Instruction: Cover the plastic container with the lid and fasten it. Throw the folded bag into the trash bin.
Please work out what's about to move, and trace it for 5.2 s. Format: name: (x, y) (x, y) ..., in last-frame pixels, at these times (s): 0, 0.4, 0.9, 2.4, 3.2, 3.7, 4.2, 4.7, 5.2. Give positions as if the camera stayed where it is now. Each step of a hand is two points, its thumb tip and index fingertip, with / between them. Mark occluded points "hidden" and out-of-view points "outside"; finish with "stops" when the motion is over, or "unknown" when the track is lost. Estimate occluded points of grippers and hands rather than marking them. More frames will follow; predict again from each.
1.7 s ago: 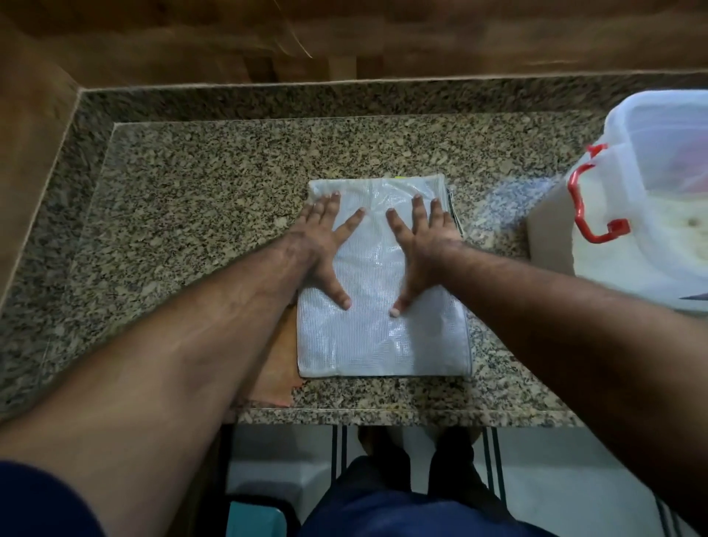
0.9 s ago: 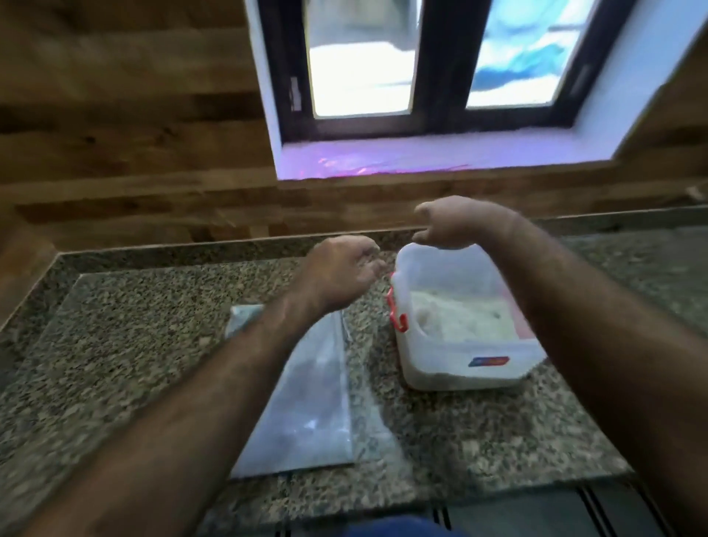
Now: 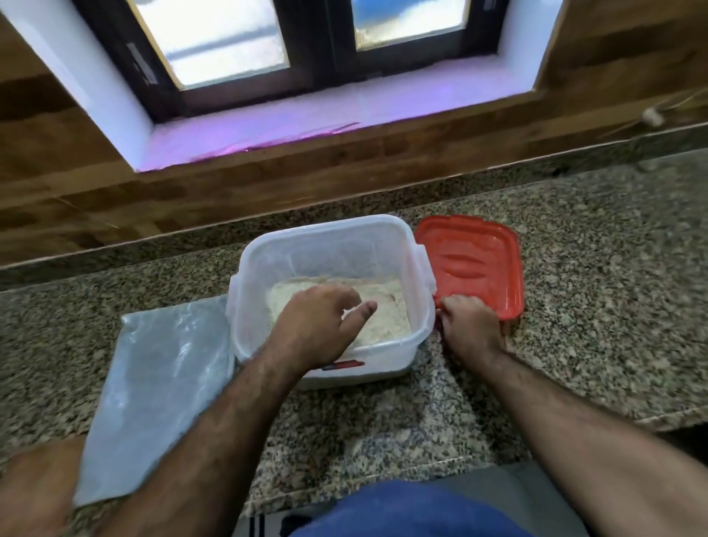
white plastic bag: (158, 387) (158, 387) (158, 387) (158, 387) (158, 387) (158, 387) (158, 387) (155, 388) (141, 391)
red container lid: (469, 266) (386, 155) (312, 240) (328, 281) (322, 245) (314, 174) stops
translucent plastic container: (334, 310) (334, 310) (334, 310) (348, 358) (341, 324) (331, 242) (311, 240) stops
left hand: (370, 301)/(356, 311) (354, 277)/(341, 255) (203, 228)/(230, 232) (257, 259)/(235, 284) (304, 262)/(273, 243) (297, 181)/(275, 175) (275, 215)/(237, 188) (133, 381)/(104, 376) (102, 401)/(109, 391)
right hand: (445, 313)/(446, 314) (416, 177)/(417, 173) (400, 185)/(395, 211) (381, 246)/(415, 252) (338, 259)/(369, 229) (330, 180)/(355, 174) (302, 227)/(322, 185) (212, 373)/(229, 371) (222, 368)/(221, 358)

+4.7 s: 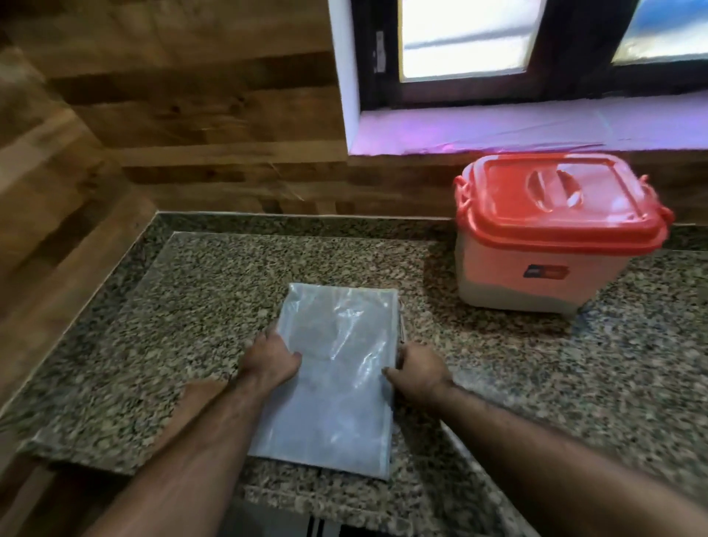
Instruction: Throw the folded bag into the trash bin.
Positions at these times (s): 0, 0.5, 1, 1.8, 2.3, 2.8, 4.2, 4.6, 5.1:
white plastic bag: (335, 370) (330, 367) (335, 366) (327, 414) (329, 412) (331, 330) outside outside outside
left hand: (300, 352)/(272, 337) (267, 361)/(276, 354) (271, 358)/(273, 352) (302, 357)/(313, 345) (323, 367)/(326, 369) (289, 323)/(292, 313) outside outside outside
right hand: (383, 371)/(397, 374) (389, 368)/(394, 359) (397, 361)/(391, 354) (369, 368)/(376, 363) (363, 352)/(384, 337) (346, 340)/(357, 315) outside outside outside

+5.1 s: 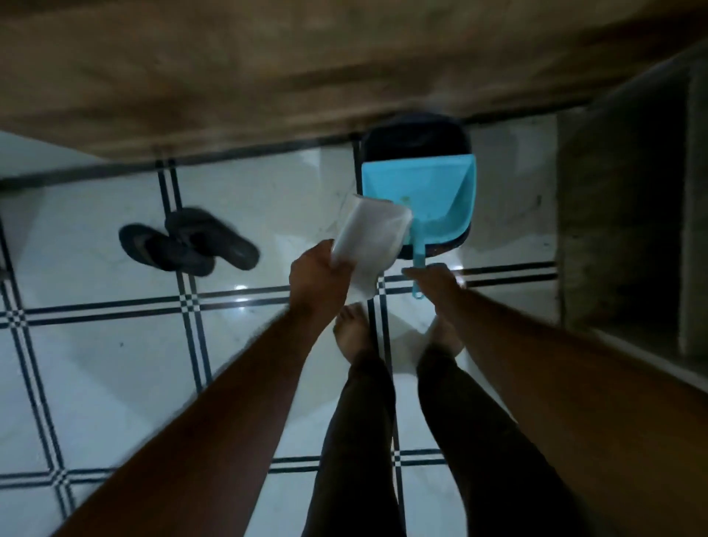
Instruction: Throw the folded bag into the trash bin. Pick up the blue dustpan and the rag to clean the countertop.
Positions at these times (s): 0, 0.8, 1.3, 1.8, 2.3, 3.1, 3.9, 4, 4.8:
white plastic bag: (368, 241) (427, 207) (430, 207) (433, 207) (433, 207) hidden hidden hidden hidden
blue dustpan: (423, 199) (573, 224) (553, 236) outside hidden hidden hidden hidden hidden
left hand: (346, 261)/(342, 253) (433, 209)/(431, 194) unknown
right hand: (403, 272)/(418, 276) (535, 282)/(535, 294) (522, 295)/(521, 302) (705, 254)/(676, 293) unknown

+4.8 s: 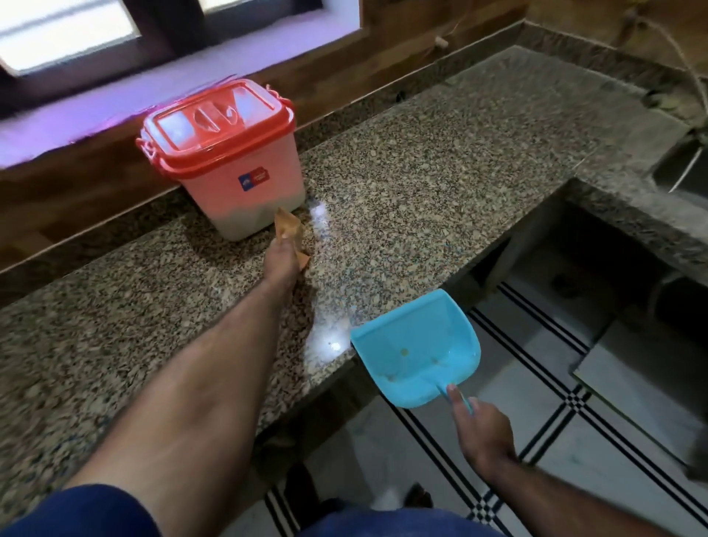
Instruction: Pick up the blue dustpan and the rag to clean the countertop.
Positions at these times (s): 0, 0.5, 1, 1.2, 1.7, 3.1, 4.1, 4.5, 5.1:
blue dustpan: (417, 349) (403, 382) (395, 378) (387, 383) (357, 398) (393, 370) (410, 361) (418, 359) (396, 369)
orange rag: (290, 235) (319, 225) (324, 254) (351, 291) (143, 361) (371, 305) (386, 293) (404, 287) (372, 314)
left hand: (284, 233)/(294, 239) (315, 227)/(318, 229) (348, 260)/(340, 242) (374, 298)/(372, 283) (133, 372)/(138, 370) (361, 308)/(368, 314) (385, 282)/(382, 284) (405, 283)/(404, 278) (353, 293)/(357, 286)
right hand: (454, 385)/(467, 428) (443, 409)/(461, 450) (431, 401)/(453, 439) (422, 399)/(448, 436) (389, 402)/(419, 430) (407, 377)/(436, 406) (429, 366)/(457, 393) (435, 364)/(465, 390) (429, 375)/(458, 400)

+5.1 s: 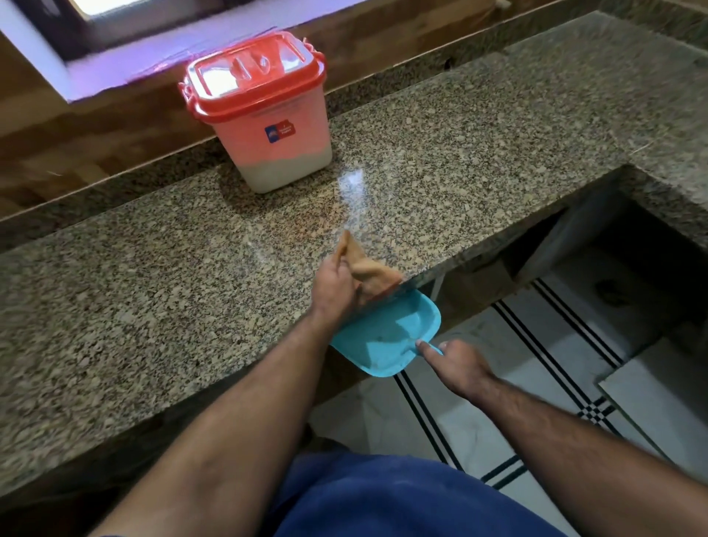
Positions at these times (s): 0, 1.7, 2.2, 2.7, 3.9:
blue dustpan: (387, 330) outside hidden hidden outside
orange rag: (368, 271) outside outside outside outside
left hand: (352, 247)/(359, 242) outside outside outside outside
right hand: (417, 340)/(444, 369) outside unknown

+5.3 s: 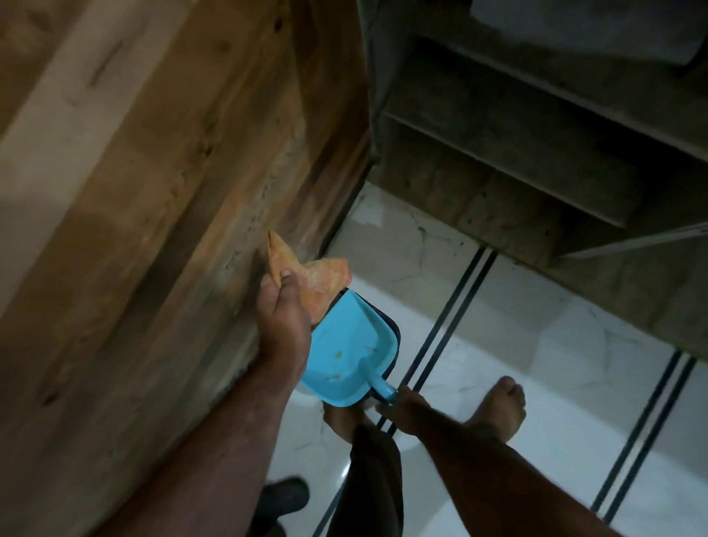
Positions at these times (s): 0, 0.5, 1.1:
blue dustpan: (345, 350) (403, 364) (403, 364)
orange rag: (310, 281) (451, 218) hidden
left hand: (289, 271)/(284, 264) (412, 163)/(417, 167) unknown
right hand: (376, 407)/(391, 394) (542, 214)/(465, 254) unknown

